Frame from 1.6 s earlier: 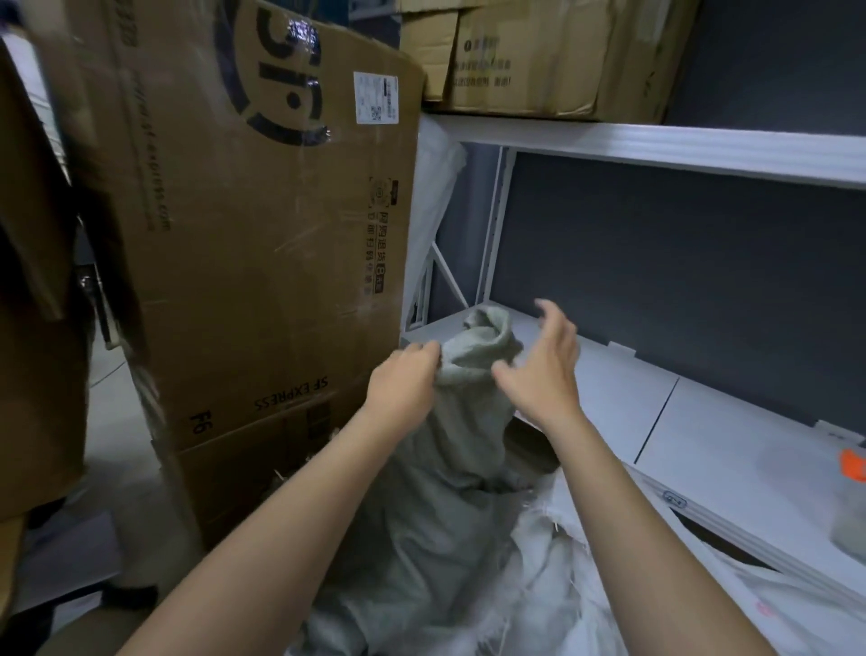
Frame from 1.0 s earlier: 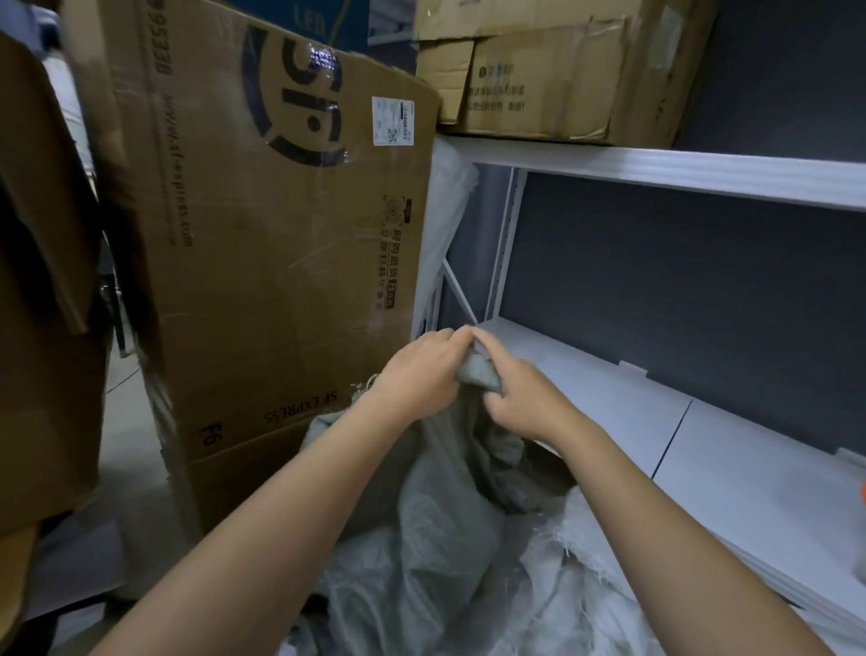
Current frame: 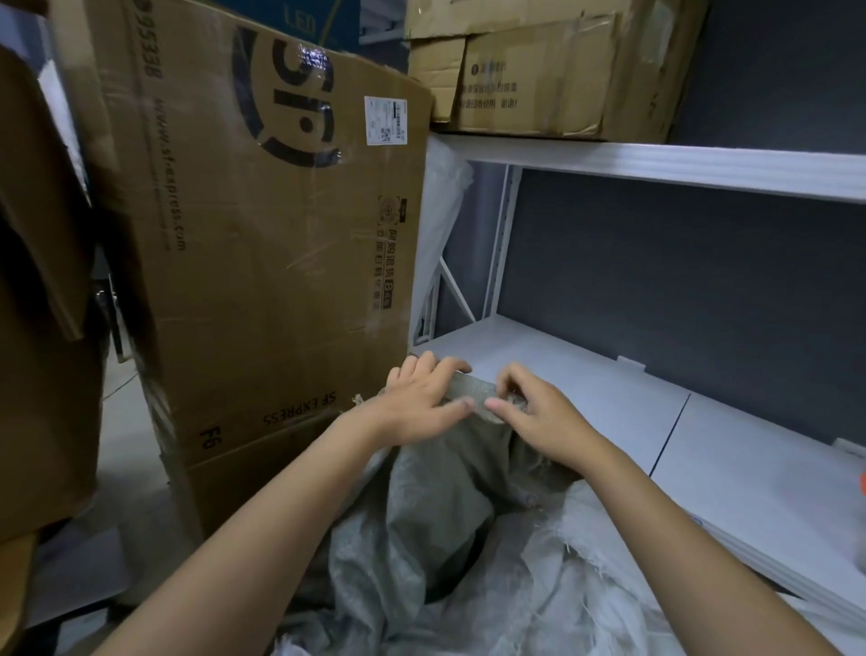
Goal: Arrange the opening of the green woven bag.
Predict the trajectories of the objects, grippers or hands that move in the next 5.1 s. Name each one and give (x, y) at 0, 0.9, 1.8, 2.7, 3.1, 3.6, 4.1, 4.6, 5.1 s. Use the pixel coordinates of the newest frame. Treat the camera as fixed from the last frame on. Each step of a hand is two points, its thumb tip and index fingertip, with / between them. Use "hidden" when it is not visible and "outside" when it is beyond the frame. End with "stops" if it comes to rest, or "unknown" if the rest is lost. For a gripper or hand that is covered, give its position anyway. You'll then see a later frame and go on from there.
green woven bag: (419, 514) (426, 523) (419, 528) (423, 535) (420, 544) (413, 558) (409, 566) (422, 528) (420, 558)
left hand: (473, 401)/(469, 367) (438, 420)/(468, 389) (438, 445)/(452, 420) (429, 500)/(438, 448) (409, 485)/(397, 460) (402, 544)/(409, 534) (380, 528)/(404, 540) (424, 398)/(429, 410) (398, 461)/(422, 466)
right hand: (483, 397)/(499, 397) (496, 439)/(499, 414) (451, 476)/(472, 454) (462, 506)/(460, 490) (452, 512)/(457, 501) (437, 618)/(421, 603) (421, 522)/(423, 489) (442, 424)/(446, 413) (440, 440)/(380, 404)

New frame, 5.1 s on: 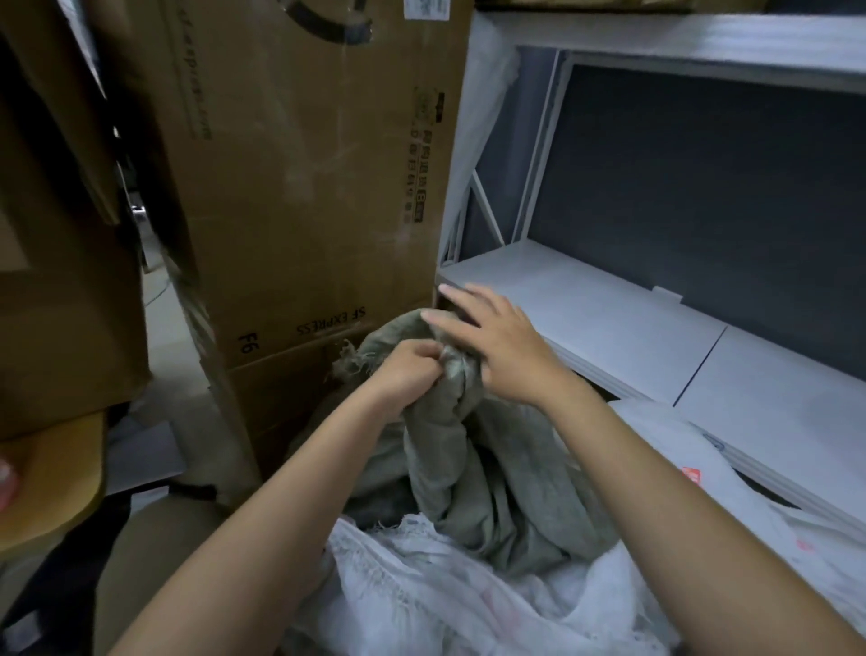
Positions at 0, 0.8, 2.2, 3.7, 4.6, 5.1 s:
green woven bag: (460, 453) (449, 464) (436, 466) (431, 454) (442, 431) (447, 444)
left hand: (439, 365)/(463, 371) (391, 381)/(409, 396) (407, 431)/(376, 398) (418, 387)/(414, 398) (433, 380)/(432, 370) (462, 377)/(458, 347)
right hand: (483, 347)/(423, 307) (445, 452)/(431, 366) (422, 399)/(413, 388) (418, 377)/(415, 378) (427, 355)/(426, 360) (466, 368)/(456, 376)

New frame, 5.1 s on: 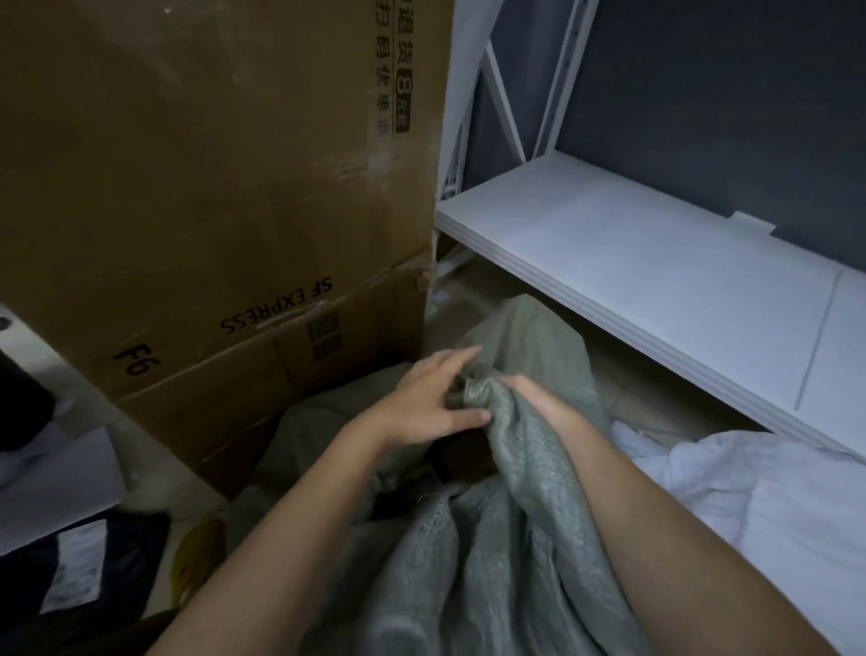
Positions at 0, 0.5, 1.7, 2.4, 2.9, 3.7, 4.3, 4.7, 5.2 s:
green woven bag: (467, 507) (492, 510) (495, 472) (470, 488) (463, 525) (487, 543) (475, 487) (455, 450) (439, 450)
left hand: (487, 405)/(478, 346) (515, 388)/(496, 336) (602, 348)/(532, 327) (608, 382)/(544, 330) (617, 451)/(614, 422) (536, 416)/(581, 359) (576, 388)/(533, 336) (487, 403)/(497, 367) (482, 459)/(482, 441)
right hand: (490, 376)/(474, 385) (552, 392)/(542, 393) (593, 309)/(624, 292) (602, 345)/(565, 330) (603, 401)/(570, 400) (614, 393)/(564, 400) (561, 375)/(583, 353) (542, 355)/(599, 357) (523, 433)/(545, 416)

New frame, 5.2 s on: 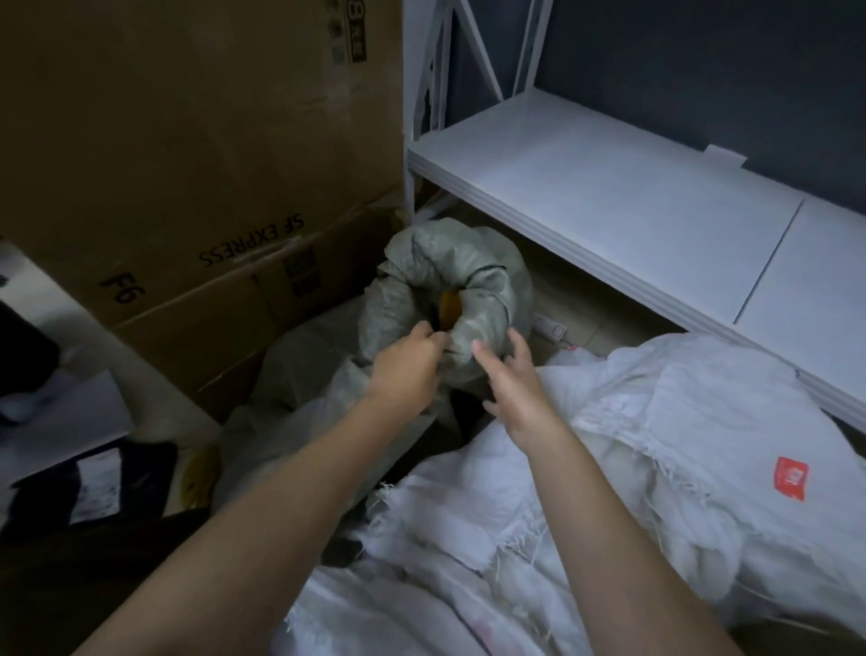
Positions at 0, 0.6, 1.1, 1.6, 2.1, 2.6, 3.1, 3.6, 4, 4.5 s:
green woven bag: (399, 358) (390, 371) (390, 377) (383, 361) (393, 364) (389, 368) (385, 379) (386, 386) (378, 385) (387, 390)
left hand: (438, 364)/(438, 351) (429, 379)/(435, 372) (362, 354)/(363, 303) (391, 322)/(400, 266) (389, 324)/(411, 302) (379, 359)/(395, 342) (351, 381)/(361, 413) (353, 382)/(383, 387) (350, 388)/(336, 407) (330, 441)/(288, 421)
right hand: (471, 338)/(497, 330) (455, 400)/(456, 309) (455, 321)/(459, 321) (443, 320)/(411, 277) (415, 339)/(416, 311) (403, 386)/(414, 327) (422, 404)/(432, 403) (373, 414)/(394, 397) (356, 455)/(342, 441) (330, 407)/(337, 407)

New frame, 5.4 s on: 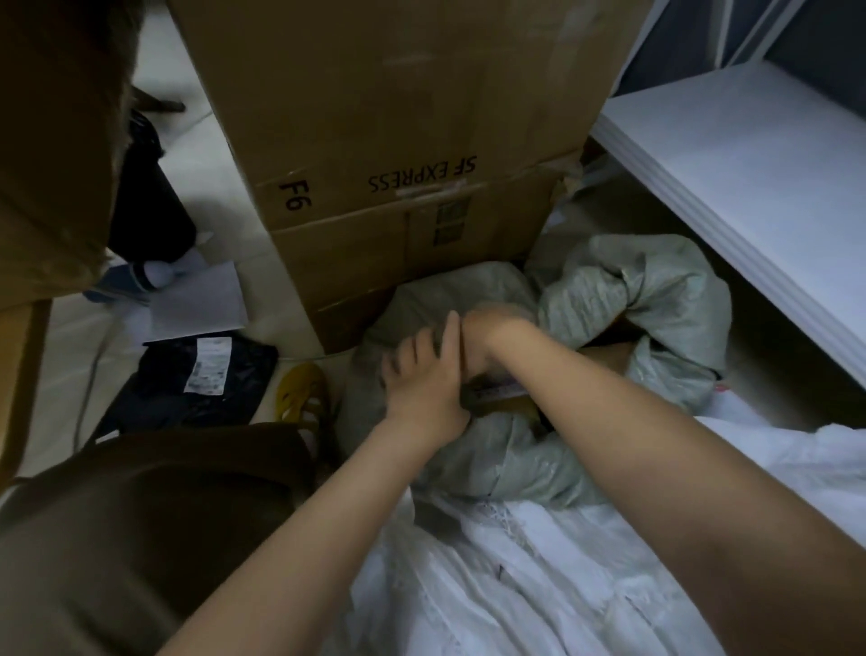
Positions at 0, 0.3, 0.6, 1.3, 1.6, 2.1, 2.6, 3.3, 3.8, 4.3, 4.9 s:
green woven bag: (528, 372) (537, 370) (540, 374) (554, 366) (554, 359) (543, 350) (539, 354) (544, 354) (541, 343) stops
left hand: (470, 398)/(446, 304) (474, 346)/(475, 335) (471, 318)/(446, 308) (527, 252)/(484, 228) (510, 259)/(520, 255) (502, 198)/(504, 217) (495, 212)/(496, 231) (506, 306)/(486, 264) (479, 247)/(459, 241) (441, 327)/(410, 306) (480, 377)/(404, 372)
right hand: (458, 369)/(464, 355) (482, 367)/(477, 279) (480, 316)/(489, 295) (539, 254)/(541, 276) (551, 264)/(577, 222) (592, 206)/(576, 217) (633, 233)/(615, 236) (627, 292)/(623, 255) (686, 237)/(692, 243) (626, 333)/(643, 308) (565, 408)/(630, 376)

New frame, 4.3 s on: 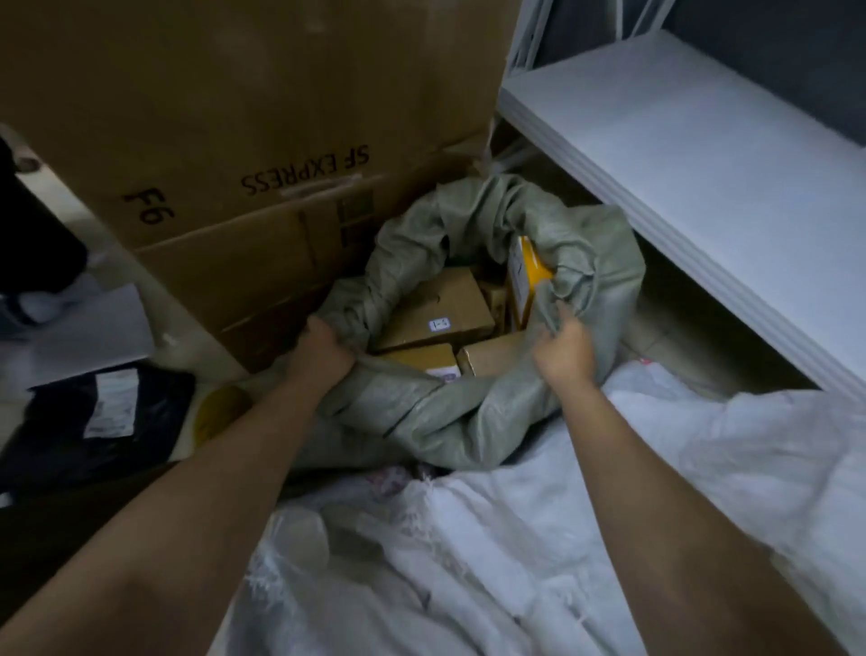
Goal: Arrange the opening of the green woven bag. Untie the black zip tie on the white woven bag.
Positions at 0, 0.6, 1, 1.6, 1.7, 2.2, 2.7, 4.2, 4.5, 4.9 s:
white woven bag with black zip tie: (433, 568) (433, 568) (433, 568) (433, 568) (433, 568) (433, 568) outside outside outside outside
left hand: (352, 336)/(318, 316) (397, 387)/(317, 391) (353, 376)/(311, 369) (435, 521)/(392, 436) (467, 607)/(427, 502) outside outside outside outside outside/(403, 580)
right hand: (543, 321)/(559, 293) (489, 407)/(551, 365) (490, 381)/(521, 353) outside/(568, 537) outside/(589, 621) outside outside unknown

